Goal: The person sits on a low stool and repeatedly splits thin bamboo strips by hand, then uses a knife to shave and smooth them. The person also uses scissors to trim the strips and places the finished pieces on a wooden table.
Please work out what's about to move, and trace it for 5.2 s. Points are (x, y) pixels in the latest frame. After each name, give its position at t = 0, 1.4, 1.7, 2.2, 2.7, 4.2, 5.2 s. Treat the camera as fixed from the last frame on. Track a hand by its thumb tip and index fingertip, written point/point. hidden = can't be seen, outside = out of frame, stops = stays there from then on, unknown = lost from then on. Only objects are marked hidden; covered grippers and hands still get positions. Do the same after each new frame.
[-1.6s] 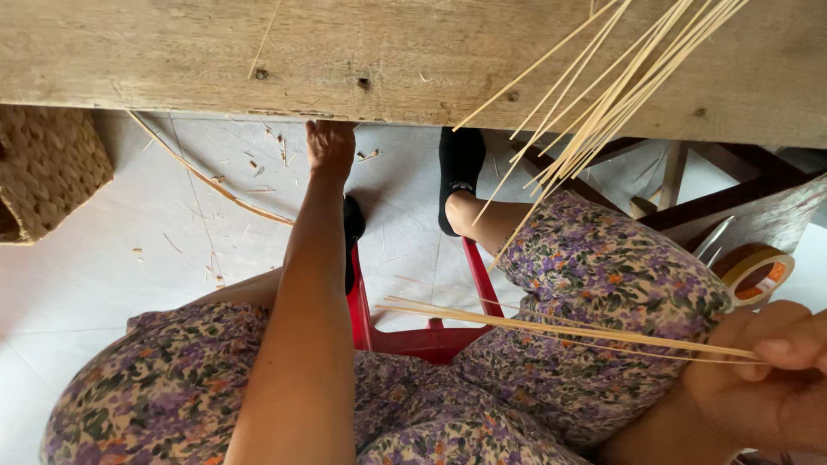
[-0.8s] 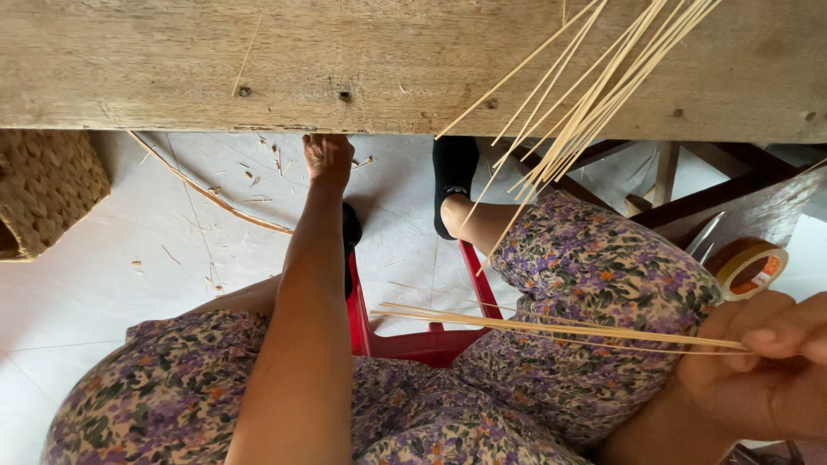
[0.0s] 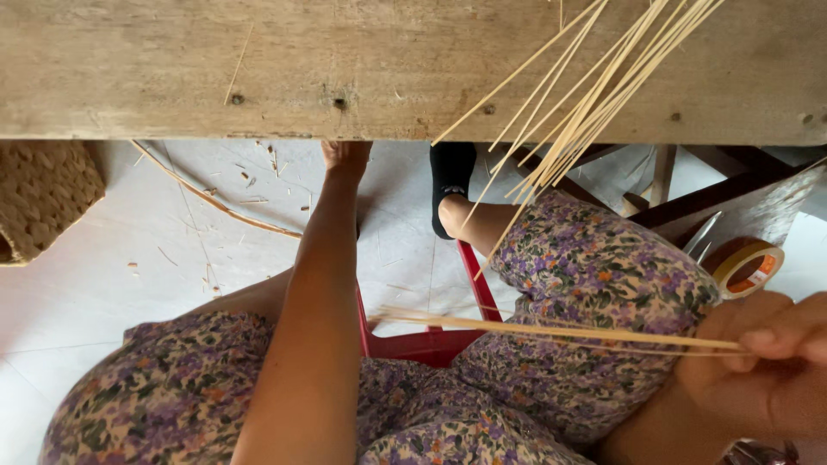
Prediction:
bundle of long bamboo strips: (620, 336) outside outside outside outside outside outside
left hand: (366, 125)/(359, 118) outside outside outside outside outside outside
right hand: outside/(796, 350) outside outside outside outside outside outside

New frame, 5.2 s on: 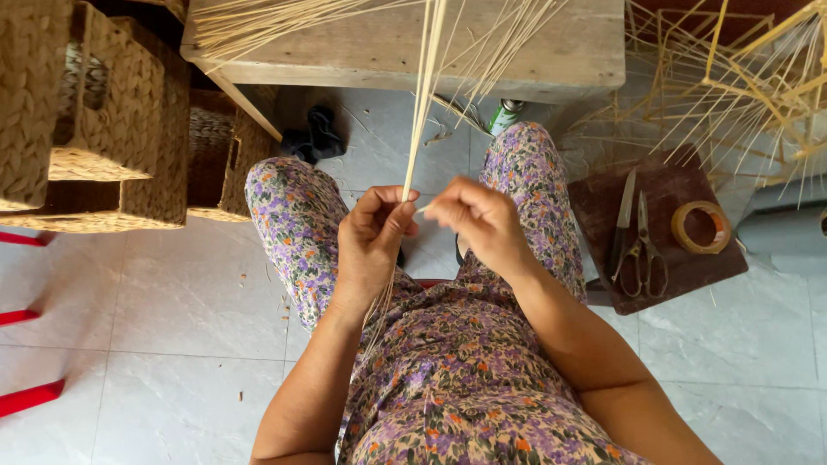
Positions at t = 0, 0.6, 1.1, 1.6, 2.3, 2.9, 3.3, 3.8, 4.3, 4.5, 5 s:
bundle of long bamboo strips: (408, 183) (424, 184) (428, 187) (420, 185) (420, 203) (333, 162) (353, 164) (360, 164) (386, 175) (381, 175) (476, 137)
metal scissors: (643, 242) (643, 242) (643, 242) (643, 242) (643, 242) (643, 242) (642, 249) (523, 277) (443, 235) (449, 232) (514, 194)
short thin bamboo tie strip: (424, 208) (433, 195) (434, 191) (425, 210) (394, 213) (370, 216) (379, 210) (392, 201) (405, 192) (403, 190) hidden
left hand: (412, 205)/(415, 195) (419, 210)/(425, 196) (422, 211)/(427, 192) (413, 203)/(421, 188) (417, 216)/(419, 206) (343, 184)/(338, 181) (361, 178)/(358, 173) (369, 176)/(365, 170) (394, 191)/(388, 183) (388, 190)/(383, 182) (491, 170)/(476, 148)
right hand: (435, 211)/(436, 218) (443, 187)/(448, 199) (440, 175)/(445, 193) (436, 199)/(436, 216) (410, 214)/(401, 218) (615, 244)/(627, 231) (635, 286)/(657, 270) (527, 280)/(507, 269) (448, 271)/(429, 254) (443, 269)/(435, 253) (481, 224)/(494, 188)

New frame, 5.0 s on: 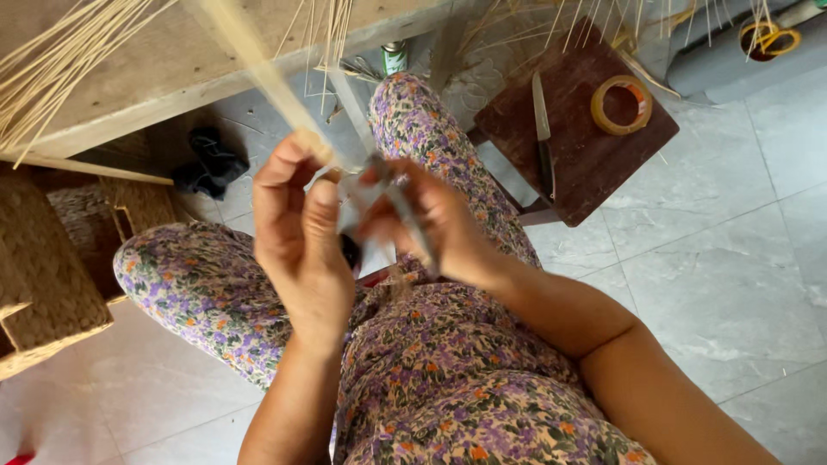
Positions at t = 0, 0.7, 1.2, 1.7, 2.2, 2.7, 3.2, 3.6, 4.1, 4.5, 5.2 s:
bundle of long bamboo strips: (308, 136) (583, 152) (573, 106) stops
metal scissors: (384, 178) (603, 142) (590, 144) (578, 146) stops
loose bunch of uneven bamboo strips: (329, 28) (329, 28) (329, 28) outside outside outside outside (236, 10) (263, 228) (274, 256) (228, 268)
left hand: (321, 184)/(299, 159) outside (319, 120)/(319, 107) (346, 8)/outside outside outside outside (269, 106)/(289, 102) (276, 308)/(297, 303) (286, 338)/(304, 330) (268, 335)/(283, 328)
right hand: (370, 222)/(367, 175) (585, 173)/(610, 150) (539, 120)/(546, 95) (347, 111)/(337, 105) (348, 109)/(338, 105) (347, 110)/(336, 107) (348, 111)/(338, 107) (355, 116)/(349, 108) (329, 129)/(300, 127) (289, 153)/(284, 162) (484, 0)/outside

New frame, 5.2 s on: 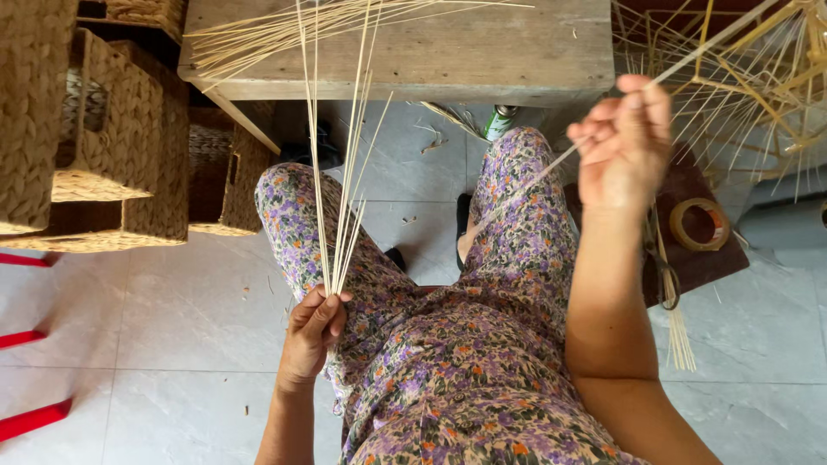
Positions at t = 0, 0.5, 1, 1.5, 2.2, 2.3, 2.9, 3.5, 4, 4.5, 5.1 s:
loose bunch of uneven bamboo strips: (336, 226) (341, 239) (352, 246) (344, 240) (358, 245) (359, 245) (355, 250) (343, 242) (363, 246) (342, 246) (328, 232)
small bunch of thin bamboo strips: (607, 125) (432, 123) (479, 109) (606, 98) (452, 135) (455, 135) (489, 134) (644, 95) (482, 92) (586, 79) (640, 112)
left hand: (332, 298)/(346, 298) (335, 299)/(350, 304) (340, 298)/(356, 303) (335, 295)/(350, 300) (345, 302)/(358, 308) (344, 302)/(359, 308) (341, 298)/(357, 304) (334, 295)/(350, 301) (348, 293)/(361, 302) (335, 291)/(351, 297) (322, 276)/(343, 281)
right hand: (638, 95)/(626, 87) (435, 146)/(417, 142) (465, 106)/(465, 120) (677, 45)/(659, 53) (429, 115)/(401, 121) (419, 117)/(401, 122) (477, 104)/(466, 99) (721, 28)/(705, 25) (451, 85)/(435, 74) outside/(617, 1) (691, 15)/(648, 32)

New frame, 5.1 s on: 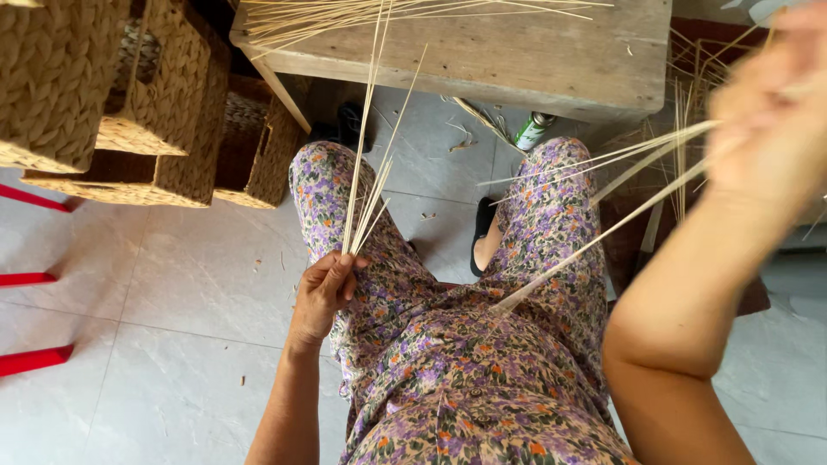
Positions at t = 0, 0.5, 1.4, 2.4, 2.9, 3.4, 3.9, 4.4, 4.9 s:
loose bunch of uneven bamboo strips: (362, 213) (385, 223) (376, 218) (326, 210) (308, 148) (411, 88) (553, 44) (565, 66) (565, 66)
small bunch of thin bamboo strips: (708, 132) (498, 83) (586, 112) (669, 76) (662, 119) (599, 142) (597, 133) (594, 133) (558, 143)
left hand: (346, 257)/(365, 266) (363, 266)/(377, 273) (354, 264)/(370, 269) (304, 262)/(321, 264) (318, 202)/(331, 197) (411, 115)/(419, 116) (527, 64)/(520, 67) (569, 60)/(570, 55) (528, 209)/(522, 191)
right hand: (782, 38)/(732, 51) outside/(469, 18) (629, 9)/(588, 30) outside/(728, 4) (762, 66)/(726, 83) (665, 83)/(637, 95) (642, 91)/(617, 101) (639, 89)/(616, 101) (618, 78)/(591, 90)

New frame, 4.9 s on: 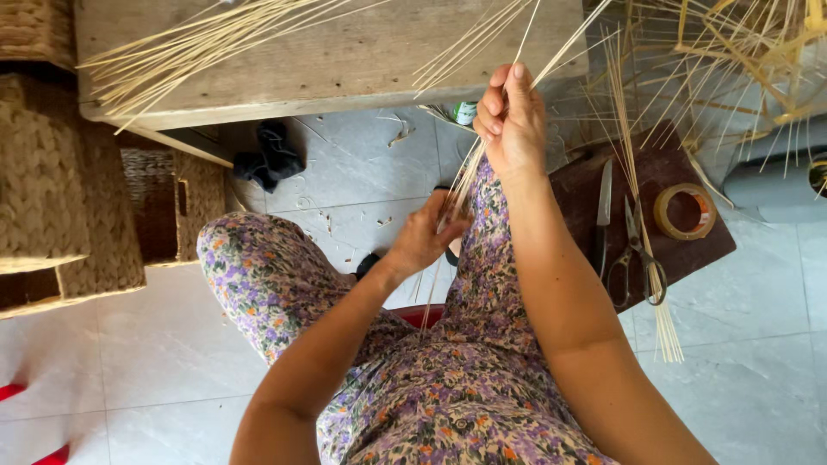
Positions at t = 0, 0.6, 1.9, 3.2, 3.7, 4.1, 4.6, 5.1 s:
metal scissors: (634, 245) (634, 245) (632, 245) (672, 258) (595, 236) (492, 274) (447, 269) (446, 265)
small bunch of thin bamboo strips: (481, 149) (353, 202) (303, 297) (305, 280) (317, 281) (338, 279) (345, 279) (357, 279)
left hand: (468, 222)/(458, 201) (346, 227)/(372, 221) (290, 355)/(304, 345) (296, 334)/(308, 326) (301, 335)/(310, 326) (313, 338)/(319, 327) (318, 339)/(323, 327) (321, 339)/(325, 328)
right hand: (524, 69)/(500, 86) (498, 117)/(478, 94) (609, 267)/(628, 249) (678, 275)/(665, 241) (590, 257)/(588, 214) (493, 310)/(482, 251) (457, 307)/(455, 250) (452, 298)/(450, 246)

